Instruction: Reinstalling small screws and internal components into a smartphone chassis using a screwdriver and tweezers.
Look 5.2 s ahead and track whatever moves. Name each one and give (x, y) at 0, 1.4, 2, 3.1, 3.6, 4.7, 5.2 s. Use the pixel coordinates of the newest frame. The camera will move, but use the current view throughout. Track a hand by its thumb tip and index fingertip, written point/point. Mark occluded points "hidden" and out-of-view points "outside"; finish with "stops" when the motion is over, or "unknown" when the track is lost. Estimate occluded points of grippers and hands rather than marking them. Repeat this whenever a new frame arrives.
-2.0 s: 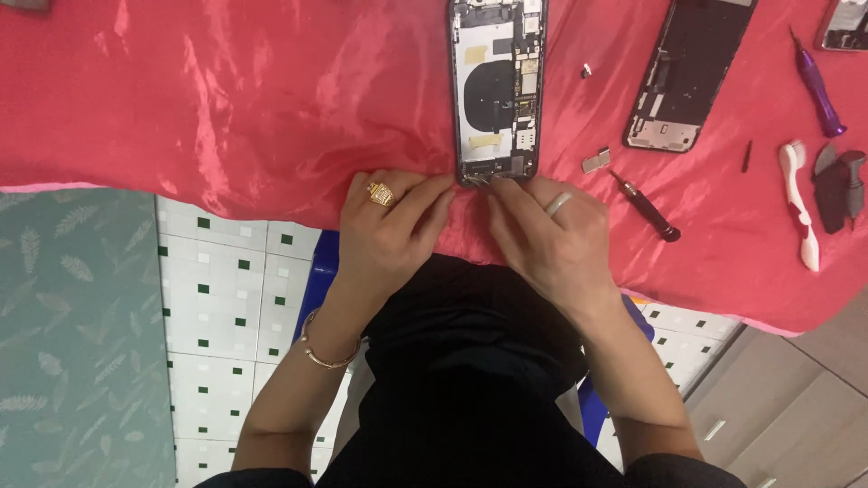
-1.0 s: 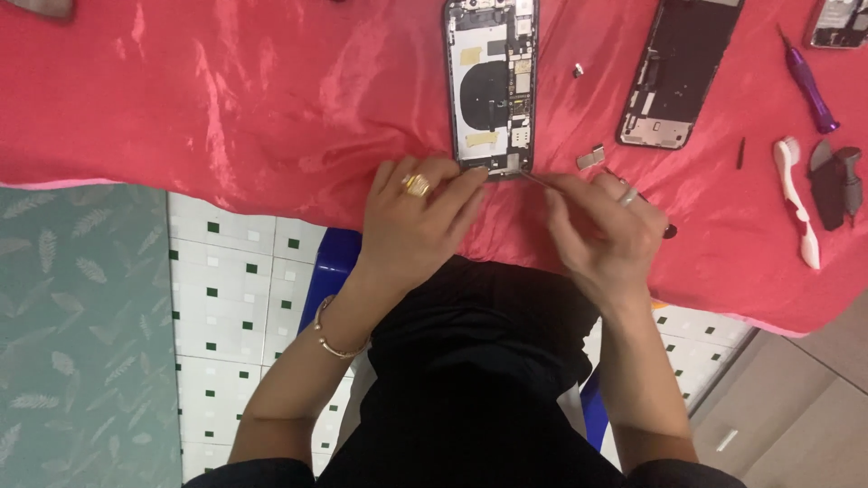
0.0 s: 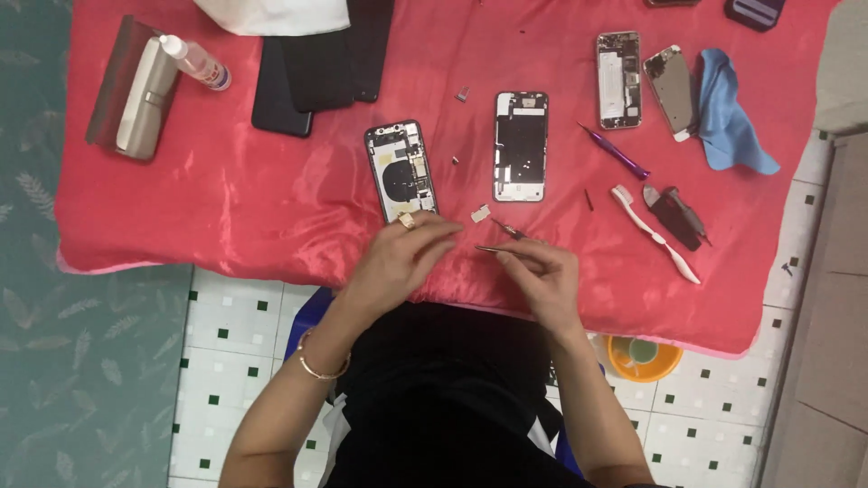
black precision screwdriver: (514, 233) (533, 240) (510, 293) (509, 302) (489, 300) (424, 233) (404, 228)
thin metal tweezers: (505, 251) hidden (566, 241) stops
left hand: (454, 244)/(461, 232) (453, 270)/(456, 265) (456, 279)/(462, 276) (450, 294)/(459, 294) (435, 297)/(437, 293) (424, 284)/(395, 226) (413, 278)/(392, 229)
right hand: (498, 256)/(498, 245) (527, 243)/(529, 233) (503, 297)/(500, 283) (507, 302)/(500, 295) (483, 308)/(480, 293) (417, 233)/(412, 223) (395, 226)/(397, 217)

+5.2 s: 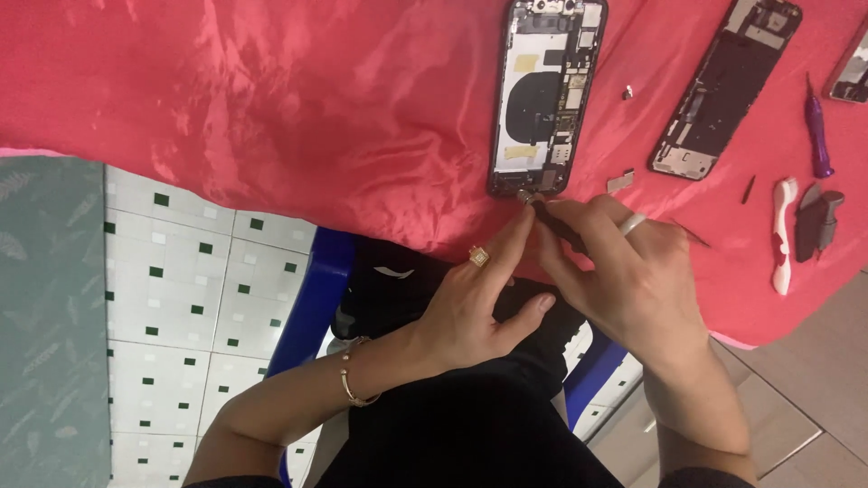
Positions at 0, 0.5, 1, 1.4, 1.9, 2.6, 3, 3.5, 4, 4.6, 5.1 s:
black precision screwdriver: (556, 224) (550, 223) (545, 222) (534, 213) (527, 211) (527, 205) (523, 207) stops
left hand: (548, 299)/(526, 213) (543, 299)/(519, 209) (541, 299)/(515, 207) (540, 302)/(512, 215) (540, 297)/(527, 226) (539, 297)/(538, 228) (539, 297)/(533, 226) (536, 296)/(529, 226) (538, 296)/(541, 231) (532, 295)/(543, 236) (531, 297)/(535, 234)
right hand: (542, 216)/(557, 208) (536, 212)/(546, 203) (534, 210)/(544, 197) (533, 200)/(548, 215) (515, 211)/(547, 205) (518, 215)/(543, 197) (517, 214)/(516, 184) (510, 200)/(558, 234) (515, 210)/(517, 197) (513, 219)/(525, 191) (514, 200)/(565, 240)

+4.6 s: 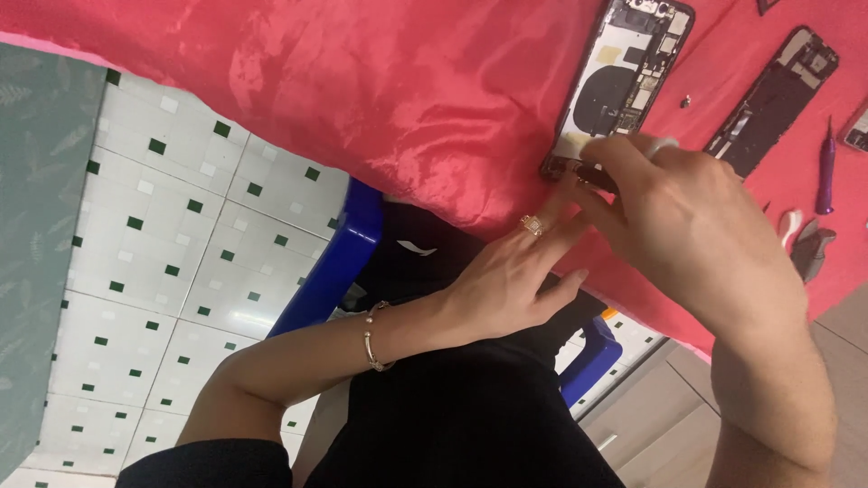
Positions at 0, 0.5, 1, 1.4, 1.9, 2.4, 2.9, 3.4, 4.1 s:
black precision screwdriver: (597, 180) (595, 181) (596, 165) (593, 178) (591, 181) (604, 182) (627, 176) (620, 177) (597, 164)
left hand: (583, 271)/(606, 213) (581, 273)/(599, 211) (578, 270)/(597, 208) (580, 269)/(593, 216) (581, 267)/(599, 214) (580, 260)/(607, 205) (583, 246)/(603, 189) (585, 249)/(609, 192) (586, 244)/(606, 215)
right hand: (585, 191)/(599, 167) (590, 172)/(638, 215) (651, 190)/(584, 164) (584, 182)/(603, 175) (618, 176)/(595, 170) (606, 168)/(626, 196) (619, 168)/(615, 152) (616, 170)/(612, 152) (585, 180)/(628, 186)

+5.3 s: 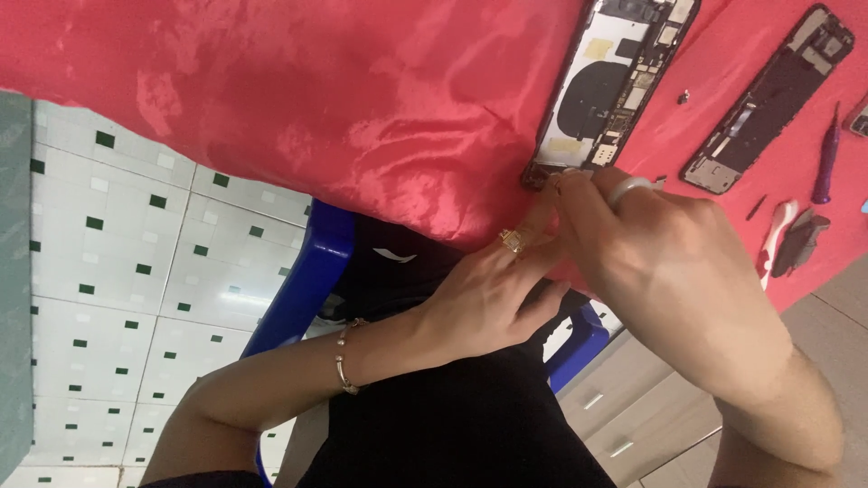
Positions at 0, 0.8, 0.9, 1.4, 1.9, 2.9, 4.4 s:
black precision screwdriver: (559, 186) (661, 259) (673, 267) (728, 307) (727, 293) (771, 255) (848, 148)
left hand: (565, 284)/(581, 244) (571, 293)/(580, 262) (579, 300)/(577, 268) (618, 318)/(651, 268) (695, 302)/(722, 271) (710, 237)/(726, 230) (718, 206)/(698, 218)
right hand: (596, 208)/(601, 231) (590, 220)/(600, 239) (563, 227)/(596, 250) (708, 310)/(730, 291) (714, 293)/(740, 278) (763, 253)/(779, 242) (842, 135)/(853, 137)

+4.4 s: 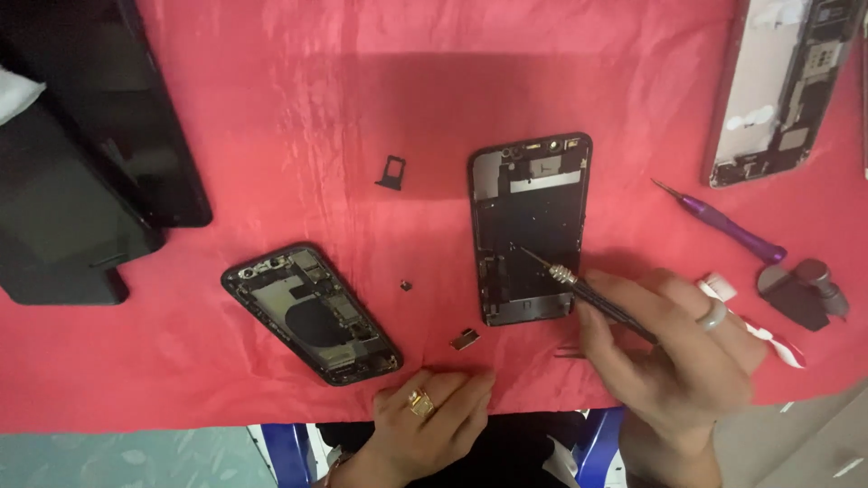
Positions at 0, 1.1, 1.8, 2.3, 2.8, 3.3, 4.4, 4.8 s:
black precision screwdriver: (597, 301) (595, 304) outside outside outside outside outside outside
left hand: (480, 389)/(479, 396) (480, 388)/(474, 398) outside/(483, 459) outside outside outside outside outside
right hand: (585, 283)/(604, 280) (586, 286)/(599, 285) outside outside outside outside outside outside

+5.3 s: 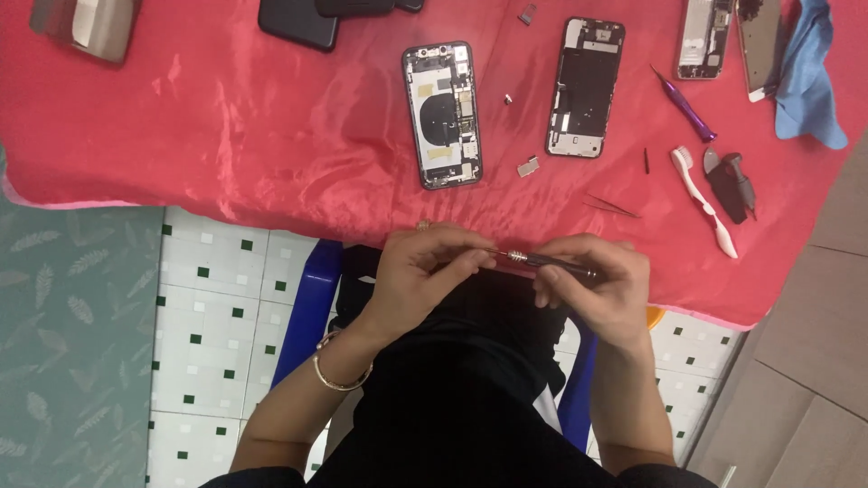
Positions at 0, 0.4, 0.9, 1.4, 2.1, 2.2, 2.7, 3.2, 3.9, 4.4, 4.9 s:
black precision screwdriver: (547, 263) (536, 255) (531, 249) (541, 258) (552, 275) (553, 275) (560, 282) (560, 285) (572, 285) stops
left hand: (485, 257)/(493, 244) (470, 252)/(479, 228) (467, 239)/(467, 221) (480, 246)/(485, 236) (490, 262)/(497, 252) (490, 262)/(498, 252) (496, 268)/(504, 258) (503, 277)/(512, 261) (508, 273)/(514, 255) (511, 273)/(518, 258) (510, 266)/(518, 255)
right hand: (540, 270)/(536, 255) (528, 263)/(527, 243) (523, 255)/(526, 237) (530, 262)/(534, 248) (538, 278)/(545, 264) (536, 278)/(544, 265) (559, 280)/(555, 274) (553, 289)/(554, 274) (556, 286)/(567, 275) stops

